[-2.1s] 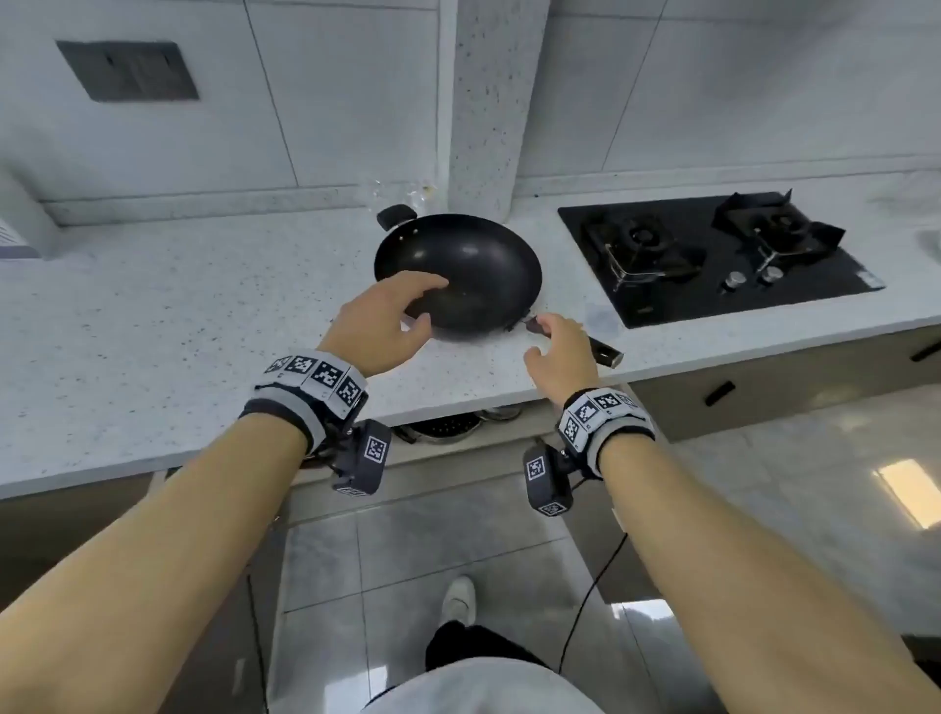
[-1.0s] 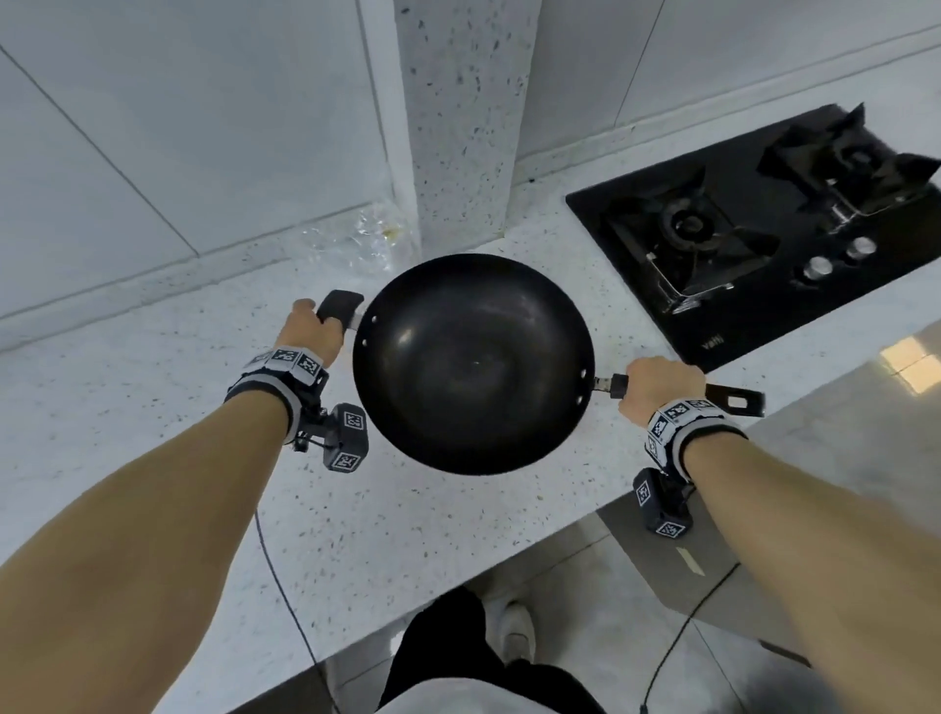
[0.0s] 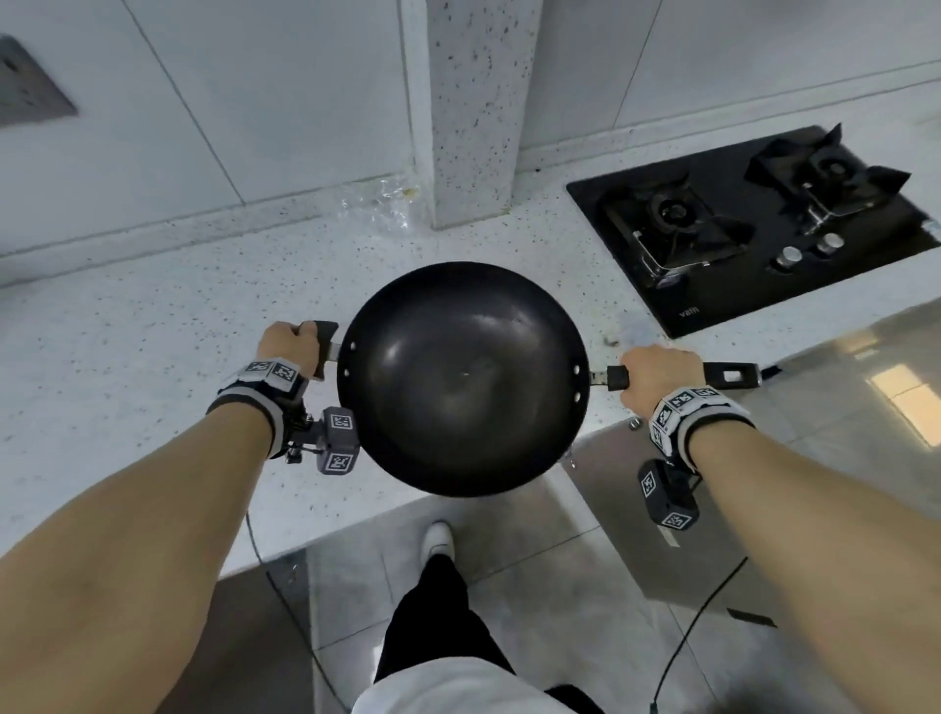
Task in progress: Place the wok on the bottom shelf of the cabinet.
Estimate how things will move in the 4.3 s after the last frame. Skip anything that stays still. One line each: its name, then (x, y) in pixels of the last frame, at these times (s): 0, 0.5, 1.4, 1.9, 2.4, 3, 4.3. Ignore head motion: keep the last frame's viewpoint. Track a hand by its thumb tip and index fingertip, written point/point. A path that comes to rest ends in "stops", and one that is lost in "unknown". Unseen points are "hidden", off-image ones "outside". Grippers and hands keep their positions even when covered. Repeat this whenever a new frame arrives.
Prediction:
black wok: (463, 378) (527, 633) (484, 664) (460, 600) (440, 545) (426, 506) (418, 480)
left hand: (309, 324)/(310, 351) (286, 611)/(297, 641) (354, 671)/(343, 669) (367, 602)/(364, 606) (360, 560)/(360, 558) (356, 519)/(350, 515) (358, 506)/(346, 511)
right hand: (630, 388)/(630, 383) (718, 559)/(722, 555) (620, 628)/(610, 627) (551, 576)/(550, 572) (510, 512)/(512, 511) (495, 479)/(496, 478) (485, 471)/(488, 447)

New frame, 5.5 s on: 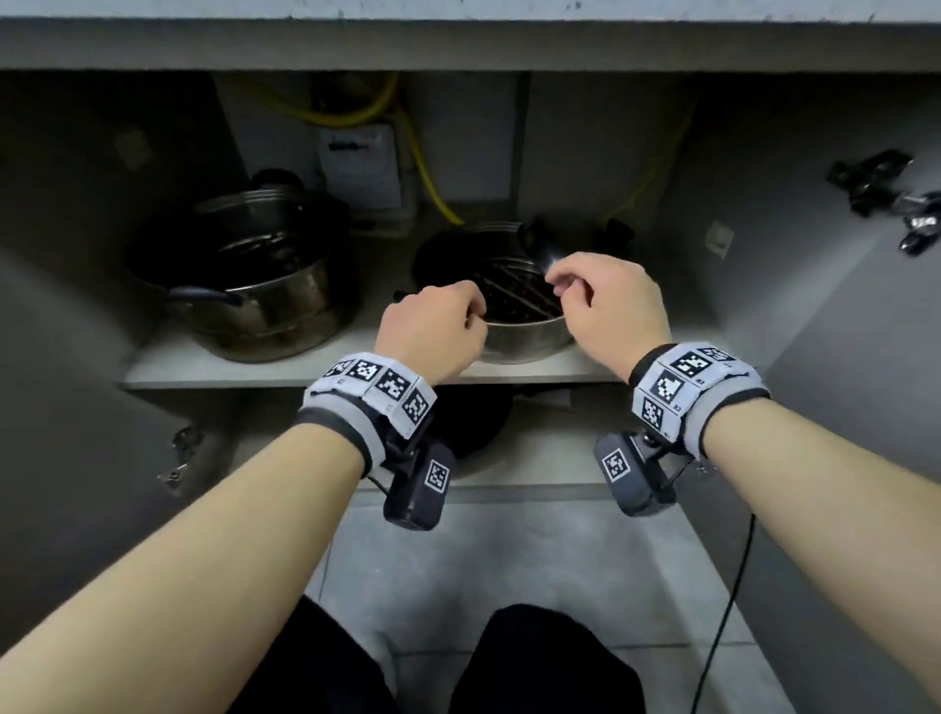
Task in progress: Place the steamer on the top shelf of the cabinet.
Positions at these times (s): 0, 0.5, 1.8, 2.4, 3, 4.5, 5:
steel steamer tier: (503, 299) (503, 299) (497, 365) (495, 364) (500, 356) (249, 245) (250, 251)
domed steel lid: (547, 247) (579, 266) (481, 290) (481, 291) (494, 283) (215, 170) (221, 182)
left hand: (473, 318)/(484, 312) (438, 302)/(403, 303) (404, 321)/(384, 299) (402, 318)/(377, 295) (380, 299)/(379, 312) (48, 211)/(38, 186) (62, 231)/(62, 213)
right hand: (577, 282)/(545, 280) (606, 233)/(611, 233) (500, 248)/(502, 227) (496, 252)/(502, 230) (613, 282)/(606, 290) (368, 142)/(377, 144) (363, 159)/(370, 166)

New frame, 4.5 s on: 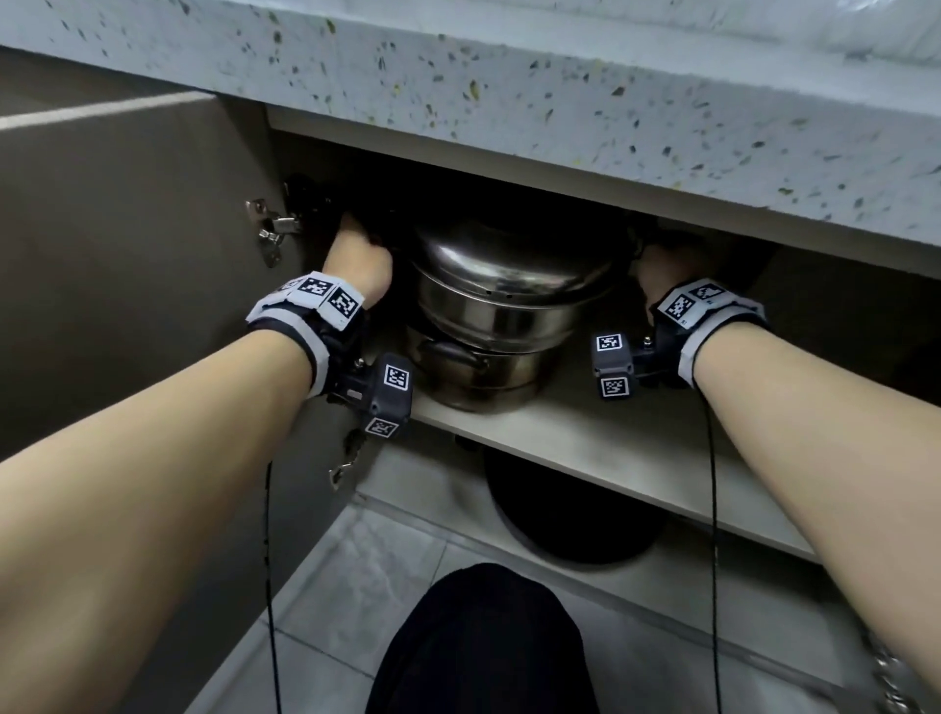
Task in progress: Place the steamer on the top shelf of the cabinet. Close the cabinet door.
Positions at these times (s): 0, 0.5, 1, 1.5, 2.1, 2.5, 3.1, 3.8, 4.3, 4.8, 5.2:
steel steamer tier: (503, 312) (492, 309) (494, 310) (495, 320) (496, 321) (494, 319) (481, 313) stops
domed steel lid: (512, 247) (499, 250) (500, 249) (500, 260) (502, 259) (501, 259) (484, 284) (484, 284) (484, 284) (484, 284) hidden
grey-beige cabinet door: (140, 280) (140, 280) (140, 280) (140, 280) (140, 280) (140, 280) (140, 280) (140, 280) (102, 418) (244, 369) (407, 360)
left hand: (370, 252)/(363, 224) (363, 263)/(363, 243) (374, 260)/(361, 239) (365, 273)/(362, 247) (369, 283)/(354, 242) (375, 290)/(352, 231) (415, 427)/(429, 402) unknown
right hand: (656, 249)/(654, 246) (624, 250)/(624, 256) (612, 243)/(610, 260) (617, 252)/(606, 264) (617, 265)/(606, 281) (619, 261)/(608, 274) (627, 410)/(601, 410) unknown

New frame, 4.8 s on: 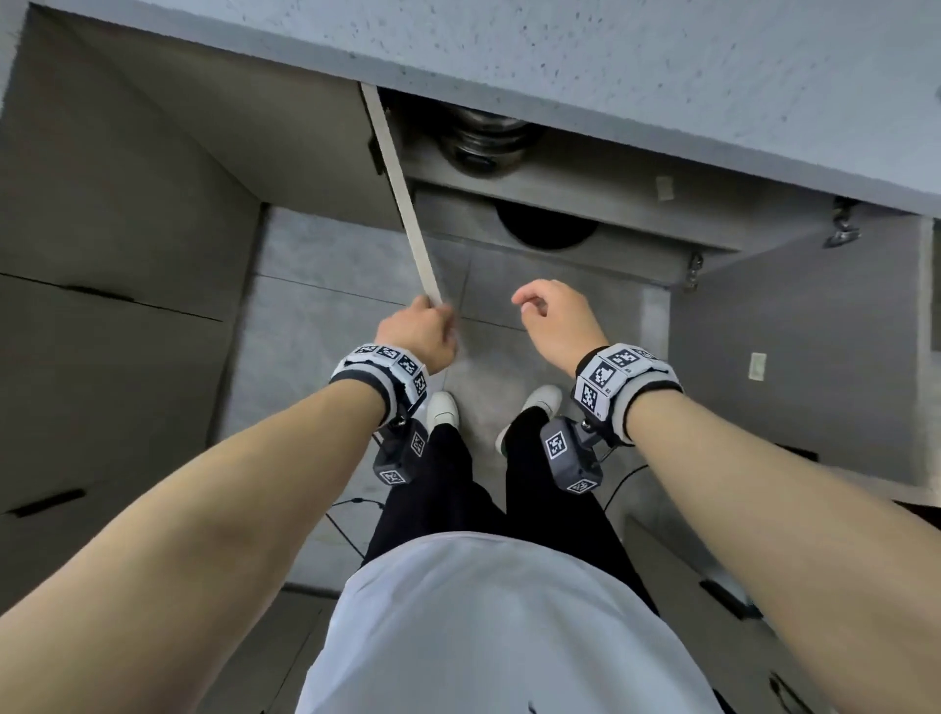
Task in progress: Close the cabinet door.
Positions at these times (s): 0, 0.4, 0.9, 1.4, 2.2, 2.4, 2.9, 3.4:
grey-beige cabinet door: (407, 213) (477, 200) (507, 180) (517, 166) (516, 153) (518, 146) stops
grey-beige cabinet door: (801, 346) (801, 346) (808, 310) (805, 317) (755, 322) (732, 307) (716, 261) (684, 238)
left hand: (449, 333)/(450, 328) (590, 279)/(597, 249) (631, 230)/(625, 200) (632, 205)/(635, 170) (621, 190)/(625, 161) (621, 184)/(624, 153) (612, 192)/(614, 172) (626, 187)/(629, 168)
right hand: (530, 306)/(511, 304) (691, 276)/(671, 267) (892, 293)/(908, 285) (892, 295)/(882, 304) (872, 256)/(855, 278) (845, 231)/(825, 247) (846, 205)/(832, 201) (817, 212)/(799, 200)

